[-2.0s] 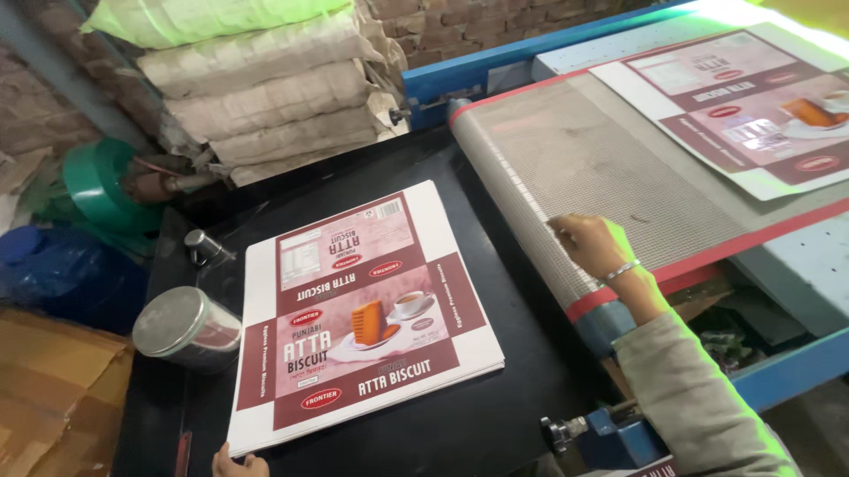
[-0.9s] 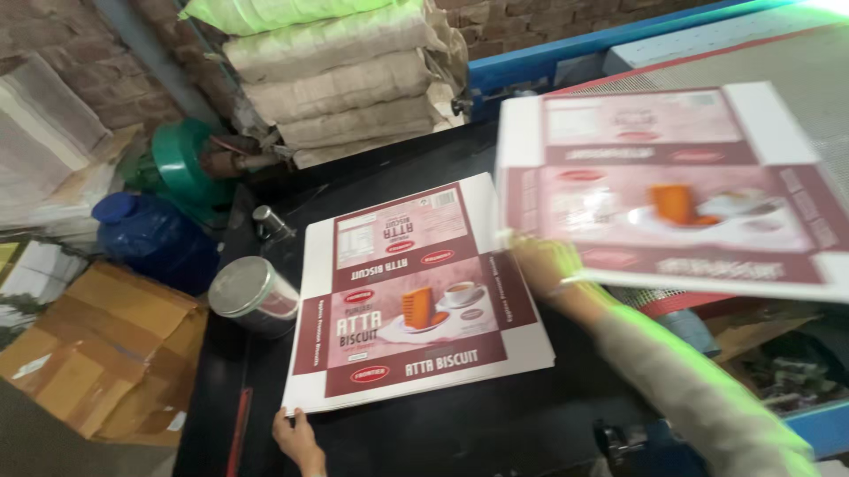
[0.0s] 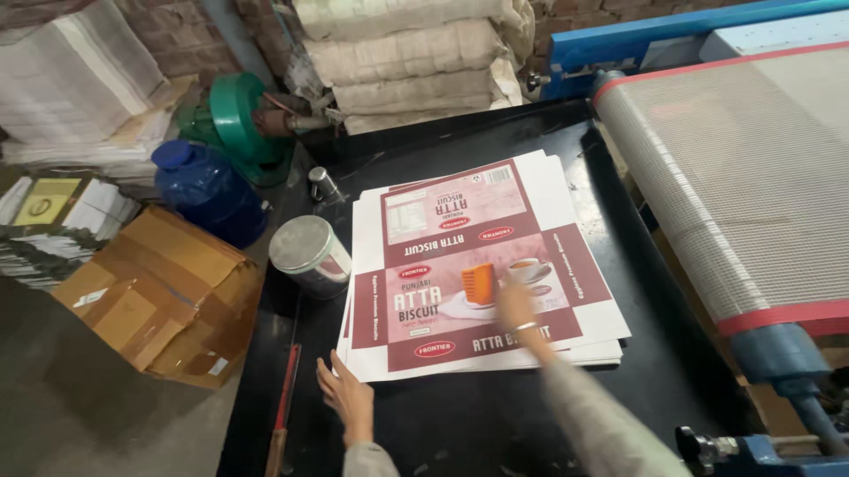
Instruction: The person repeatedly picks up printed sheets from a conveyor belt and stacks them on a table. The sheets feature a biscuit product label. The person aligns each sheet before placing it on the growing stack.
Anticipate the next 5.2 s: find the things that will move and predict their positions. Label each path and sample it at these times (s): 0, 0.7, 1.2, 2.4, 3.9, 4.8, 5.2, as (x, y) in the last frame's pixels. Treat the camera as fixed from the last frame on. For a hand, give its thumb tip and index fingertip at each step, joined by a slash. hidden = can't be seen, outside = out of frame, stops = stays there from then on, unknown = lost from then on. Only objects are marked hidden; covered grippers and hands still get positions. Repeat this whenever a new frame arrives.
printed biscuit carton sheet: hidden hidden hidden outside outside (462, 254) (468, 252)
left hand: (359, 376)/(328, 350) (355, 372)/(327, 341) (359, 385)/(329, 353) (474, 353)/(456, 327) (725, 189)/(732, 181) (334, 342)/(323, 340) (359, 370)/(338, 321)
right hand: (493, 293)/(499, 283) (589, 325)/(596, 310) (574, 348)/(594, 322) (560, 319)/(561, 313) (815, 240)/outside (553, 337)/(541, 315) (577, 341)/(550, 323)

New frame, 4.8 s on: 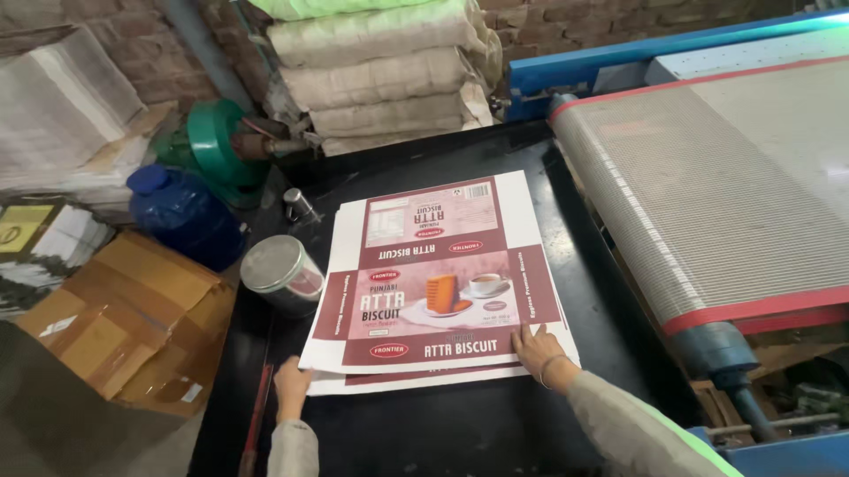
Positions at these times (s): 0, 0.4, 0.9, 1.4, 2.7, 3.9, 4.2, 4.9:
printed biscuit carton sheet: hidden hidden hidden hidden (713, 146) (713, 146) (713, 146) (573, 186)
left hand: (312, 357)/(302, 355) (338, 384)/(316, 335) (339, 397)/(321, 352) (348, 401)/(332, 362) (355, 409)/(345, 348) (349, 377)/(329, 350) (461, 323)/(459, 317) (432, 293)/(433, 272)
right hand: (526, 346)/(515, 324) (549, 348)/(524, 332) (570, 328)/(577, 309) (560, 332)/(558, 317) (537, 335)/(527, 318) (556, 322)/(557, 311) (545, 247)/(552, 223) (587, 295)/(575, 238)

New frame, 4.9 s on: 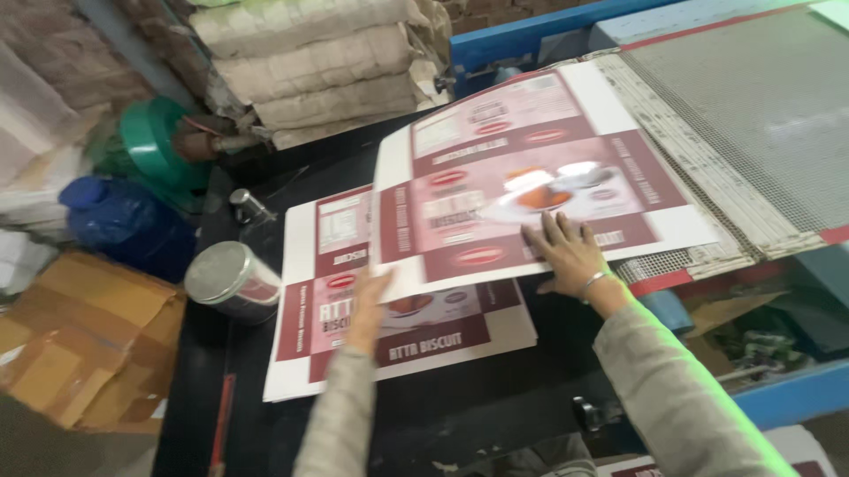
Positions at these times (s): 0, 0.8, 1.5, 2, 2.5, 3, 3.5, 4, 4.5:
printed biscuit carton sheet: (511, 175) (395, 269) (398, 271) (394, 271) (394, 271) (394, 271) (394, 271) (394, 271) hidden
printed biscuit carton sheet: (833, 13) (833, 13) (833, 13) (833, 13) (833, 13) (833, 13) (636, 155) (389, 242) (388, 271)
left hand: (393, 291)/(392, 269) (300, 368)/(284, 357) (292, 403)/(288, 360) (303, 374)/(307, 336) (537, 283)/(537, 279) (548, 256)/(562, 275) (473, 248)/(476, 246) (267, 328)/(263, 320) (298, 376)/(276, 364)
right hand: (545, 277)/(529, 222) (511, 357)/(470, 336) (496, 369)/(464, 337) (509, 294)/(495, 256) (589, 222)/(587, 195) (609, 208)/(609, 186) (551, 282)/(536, 216) (518, 298)/(494, 278) (521, 351)/(498, 331)

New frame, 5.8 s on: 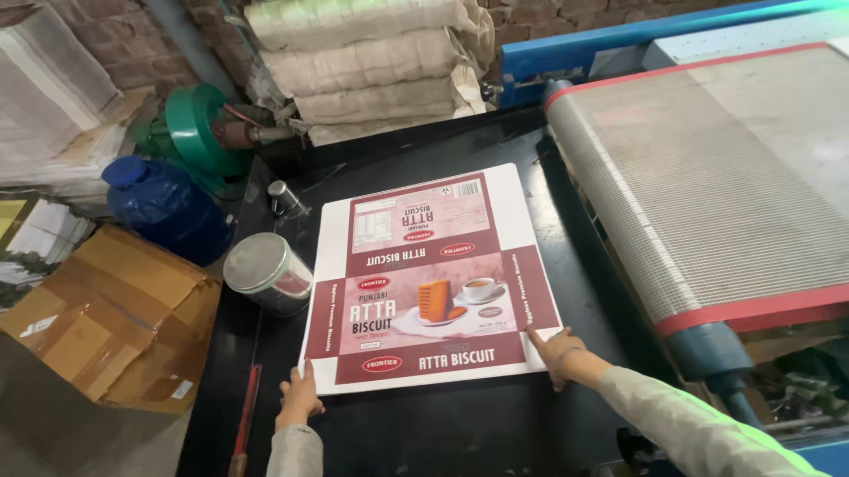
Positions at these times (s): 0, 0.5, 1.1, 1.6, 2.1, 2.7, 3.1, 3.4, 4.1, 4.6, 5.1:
printed biscuit carton sheet: hidden outside outside outside outside outside (692, 171) (519, 191) (424, 273) stops
left hand: (320, 413)/(307, 359) (450, 357)/(433, 323) (452, 345)/(451, 341) (445, 337)/(452, 339) (473, 334)/(467, 339) (564, 265)/(579, 283) (544, 257)/(544, 249) (372, 275)/(376, 269) (321, 374)/(295, 356) (333, 396)/(322, 350) (373, 354)/(366, 330)
right hand: (561, 388)/(529, 324) (572, 311)/(553, 257) (587, 293)/(573, 243) (625, 260)/(622, 218) (623, 248)/(622, 220) (624, 241)/(626, 217) (608, 288)/(610, 215) (620, 264)/(601, 233) (555, 353)/(523, 319) (544, 338)/(542, 294) (553, 321)/(542, 291)

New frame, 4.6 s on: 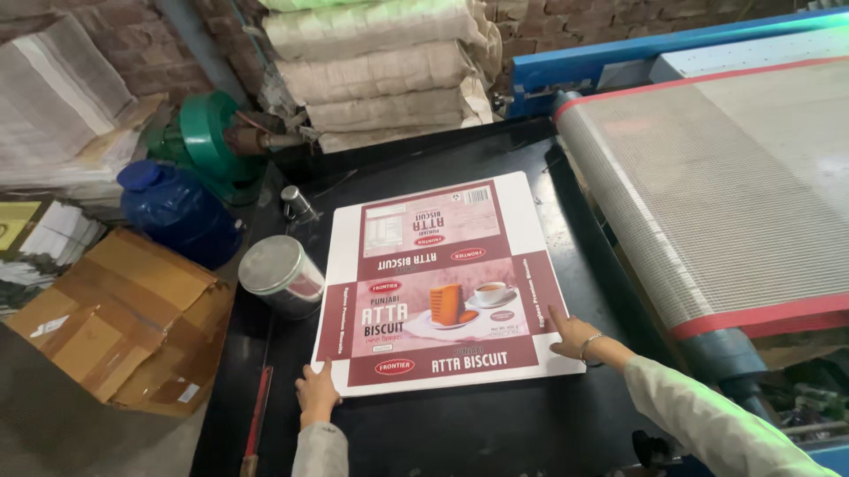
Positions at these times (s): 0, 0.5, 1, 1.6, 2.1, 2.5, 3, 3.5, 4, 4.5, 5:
printed biscuit carton sheet: hidden outside outside outside outside outside (740, 187) (548, 201) (434, 278) stops
left hand: (340, 402)/(330, 355) (381, 360)/(375, 336) (467, 370)/(454, 350) (473, 376)/(457, 349) (487, 366)/(460, 343) (541, 328)/(534, 322) (585, 295)/(604, 309) (393, 276)/(393, 268) (319, 363)/(305, 355) (327, 403)/(315, 359) (328, 385)/(322, 354)
right hand: (554, 348)/(552, 304) (565, 331)/(553, 301) (586, 329)/(579, 303) (589, 328)/(582, 303) (595, 300)/(594, 287) (629, 258)/(625, 240) (638, 246)/(647, 221) (608, 284)/(594, 248) (557, 364)/(519, 335) (559, 345)/(556, 306) (555, 342)/(549, 309)

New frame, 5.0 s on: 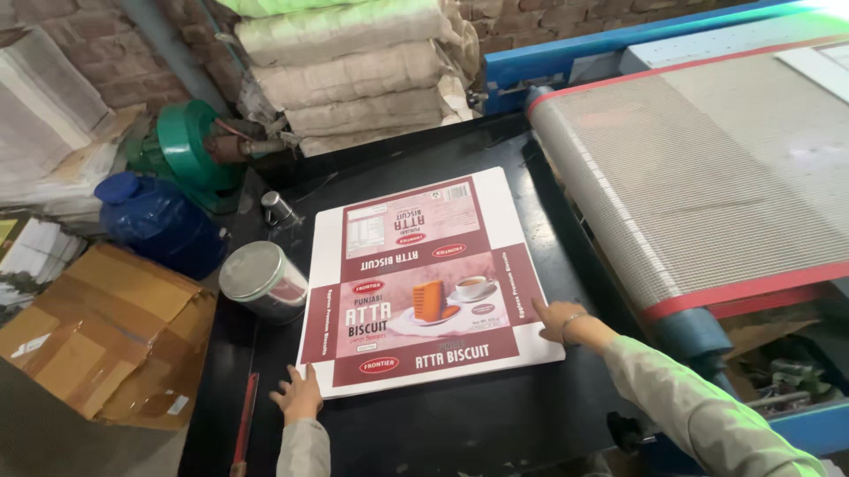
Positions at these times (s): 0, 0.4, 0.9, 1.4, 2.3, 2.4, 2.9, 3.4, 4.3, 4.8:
printed biscuit carton sheet: (823, 72) (823, 72) (823, 72) (823, 72) (823, 72) (823, 72) (687, 173) (429, 234) (418, 280) (413, 278)
left hand: (319, 389)/(311, 359) (456, 361)/(439, 331) (471, 360)/(459, 341) (468, 361)/(459, 345) (548, 288)/(562, 302) (555, 282)/(571, 299) (529, 288)/(531, 280) (294, 332)/(292, 327) (309, 401)/(302, 368) (331, 404)/(323, 362)
right hand: (542, 333)/(535, 302) (540, 314)/(533, 283) (557, 304)/(555, 288) (565, 301)/(563, 285) (580, 263)/(573, 254) (580, 261)/(573, 252) (552, 317)/(543, 248) (527, 312)/(507, 290) (540, 348)/(541, 305) (532, 321)/(529, 279)

